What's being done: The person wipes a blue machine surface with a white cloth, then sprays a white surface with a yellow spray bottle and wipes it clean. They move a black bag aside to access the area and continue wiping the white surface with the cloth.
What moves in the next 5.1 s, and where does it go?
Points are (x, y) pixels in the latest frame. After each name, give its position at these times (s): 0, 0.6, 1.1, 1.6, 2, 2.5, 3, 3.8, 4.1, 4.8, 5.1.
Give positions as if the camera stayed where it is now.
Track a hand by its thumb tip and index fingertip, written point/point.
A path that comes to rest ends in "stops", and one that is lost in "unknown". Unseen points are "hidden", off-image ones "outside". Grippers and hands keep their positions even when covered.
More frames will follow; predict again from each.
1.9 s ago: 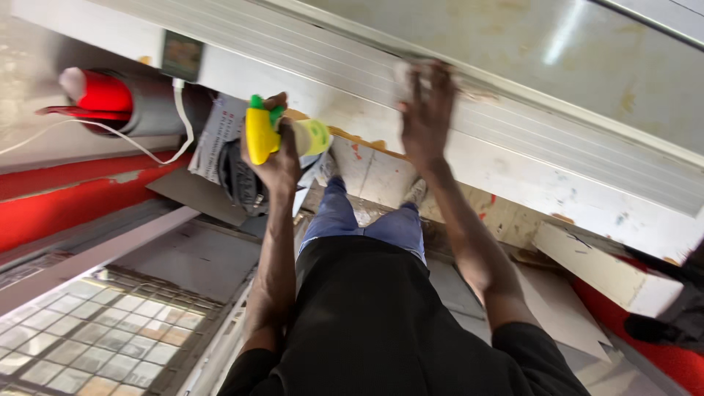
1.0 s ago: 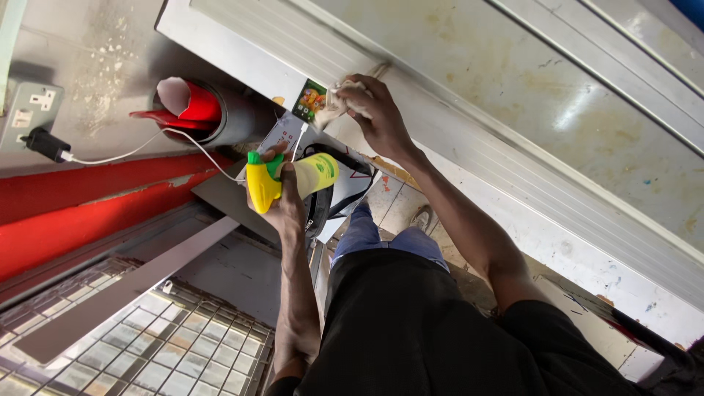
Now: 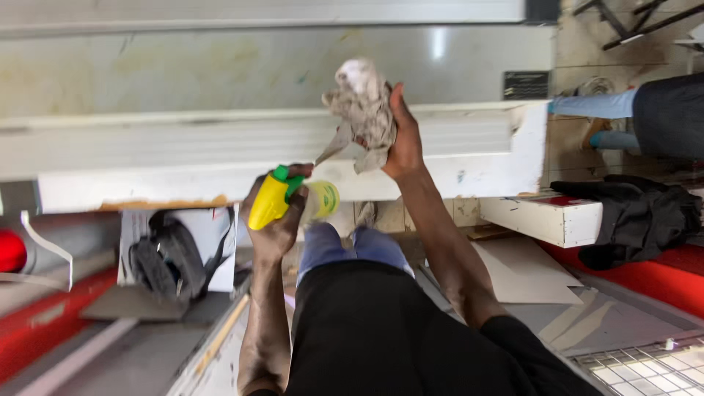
yellow spray bottle with green nozzle: (287, 199) (496, 154) (687, 84) outside outside outside outside outside outside outside outside
dirty beige rag: (361, 110) (537, 114) (678, 64) outside outside outside hidden hidden hidden hidden hidden
left hand: (305, 190)/(302, 179) (515, 159)/(522, 144) outside outside outside outside outside outside outside outside outside
right hand: (400, 93)/(370, 79) (580, 90)/(539, 89) outside/(684, 31) outside outside outside outside outside outside outside outside

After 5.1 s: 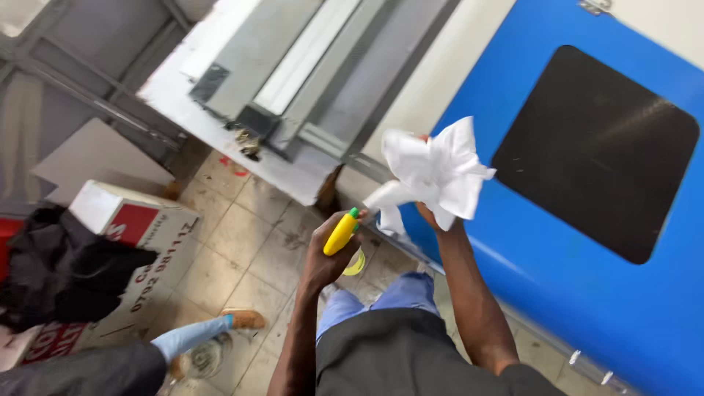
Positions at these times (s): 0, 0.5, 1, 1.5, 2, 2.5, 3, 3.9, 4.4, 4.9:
yellow spray bottle with green nozzle: (344, 236) (216, 226) (162, 139) (160, 87) (92, 19) outside outside outside outside outside
white cloth: (437, 172) (267, 166) (283, 81) (289, 72) (254, 68) (284, 41) outside outside (304, 58) outside
left hand: (364, 244)/(364, 224) (238, 225)/(231, 213) (178, 136)/(167, 145) (170, 94)/(158, 90) (96, 29)/(112, 11) outside outside outside outside outside
right hand: (454, 163)/(427, 139) (284, 149)/(255, 162) (275, 52)/(295, 55) (268, 69)/(299, 63) (228, 48)/(266, 43) (262, 42)/(269, 19) outside outside (314, 46)/(317, 73) outside

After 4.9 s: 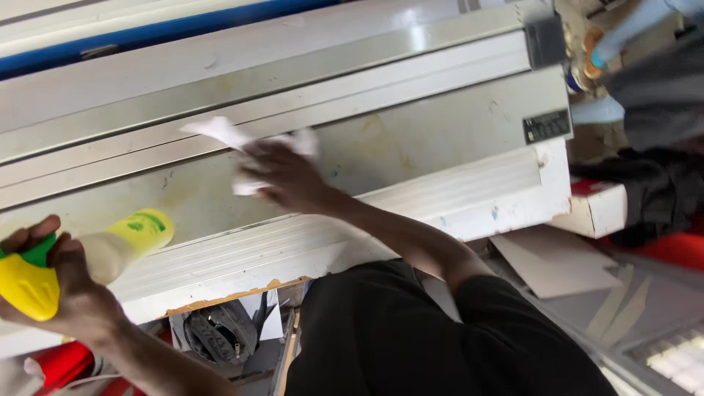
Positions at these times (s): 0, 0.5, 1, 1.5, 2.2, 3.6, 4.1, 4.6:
yellow spray bottle with green nozzle: (72, 264) (39, 271) outside (108, 310) (64, 356) outside outside outside
white cloth: (255, 152) (460, 37) (142, 156) (140, 167) (3, 189) outside outside (20, 187)
left hand: (67, 245)/(24, 237) (25, 259)/outside outside (127, 287)/(124, 299) (67, 338)/(60, 332) outside outside outside
right hand: (253, 198)/(233, 171) (426, 21)/outside (140, 222)/(123, 198) (145, 225)/(134, 201) outside outside outside (35, 214)/(32, 196)

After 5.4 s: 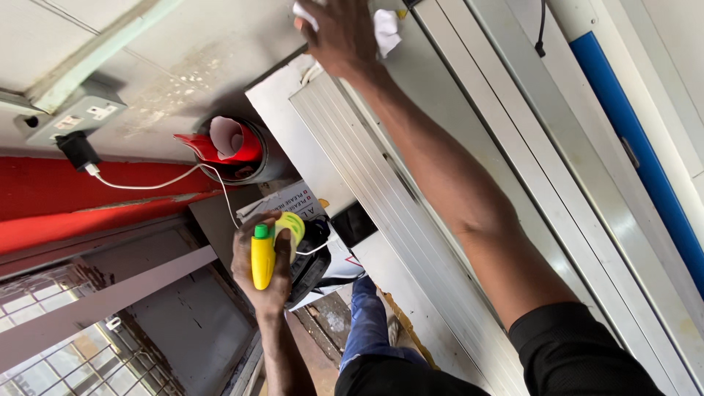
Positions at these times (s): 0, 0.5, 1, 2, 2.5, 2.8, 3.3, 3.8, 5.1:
yellow spray bottle with green nozzle: (271, 249) (265, 253) (248, 251) (359, 49) (383, 12) (380, 12) (380, 3) (415, 191) (292, 308)
white cloth: (363, 27) (402, 8) outside (467, 83) (486, 87) (499, 90) (451, 66) (501, 246) (421, 111)
left hand: (285, 236)/(273, 226) (278, 238)/(271, 228) (258, 239)/(244, 229) (391, 39)/(382, 7) (407, 7)/outside (408, 6)/outside outside (441, 185)/(432, 165) (312, 298)/(303, 284)

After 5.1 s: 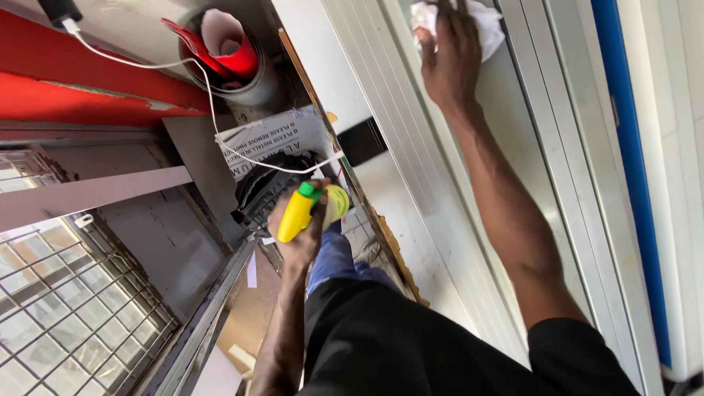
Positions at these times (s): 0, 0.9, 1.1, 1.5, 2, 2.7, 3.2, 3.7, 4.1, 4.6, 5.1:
yellow spray bottle with green nozzle: (307, 210) (293, 212) (267, 202) (295, 166) (271, 192) (253, 194) (275, 204) (263, 225) (280, 202) (258, 208) (258, 194)
white cloth: (460, 27) (378, 23) (319, 12) (385, 103) (380, 98) (368, 47) (401, 111) (345, 8) (424, 189) (364, 70) (382, 80)
left hand: (327, 203)/(320, 188) (309, 203)/(297, 193) (284, 199)/(268, 195) (326, 168)/(311, 151) (298, 183)/(287, 175) (270, 184)/(237, 159) (293, 192)/(270, 172) (277, 212)/(259, 199) (297, 192)/(284, 179) (275, 193)/(261, 183) (274, 181)/(260, 172)
right hand: (424, 38)/(437, 6) (336, 20)/outside (350, 3)/(361, 18) (388, 136)/(388, 113) (376, 120)/(390, 85) (344, 65)/(363, 22) (378, 148)/(382, 116) (325, 52)/(314, 20) (429, 223)/(422, 202) (369, 108)/(349, 91) (373, 93)/(361, 65)

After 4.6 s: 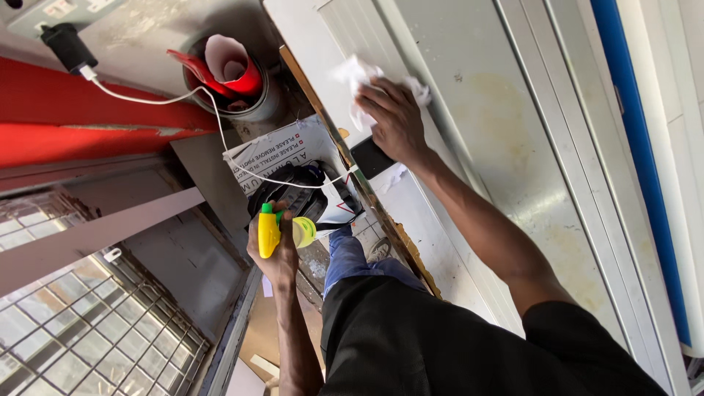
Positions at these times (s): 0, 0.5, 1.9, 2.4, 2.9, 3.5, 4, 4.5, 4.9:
yellow spray bottle with green nozzle: (277, 232) (276, 219) (281, 224) (281, 226) (274, 235) (276, 242) (302, 219) (317, 240) (357, 286)
white cloth: (372, 88) (390, 97) (356, 35) (351, 36) (347, 29) (352, 33) (508, 177) (431, 20) (432, 102)
left hand: (293, 216)/(278, 207) (291, 204)/(276, 196) (296, 210)/(286, 199) (295, 211)/(283, 201) (287, 222)/(276, 212) (295, 223)/(281, 216) (320, 208)/(311, 199) (335, 229)/(329, 216) (377, 279)/(368, 263)
right hand: (379, 124)/(358, 110) (382, 110)/(370, 85) (353, 37)/(348, 32) (333, 36)/(326, 15) (319, 23)/(320, 9) (309, 17)/outside (486, 201)/(517, 169) outside (437, 112)/(420, 81)

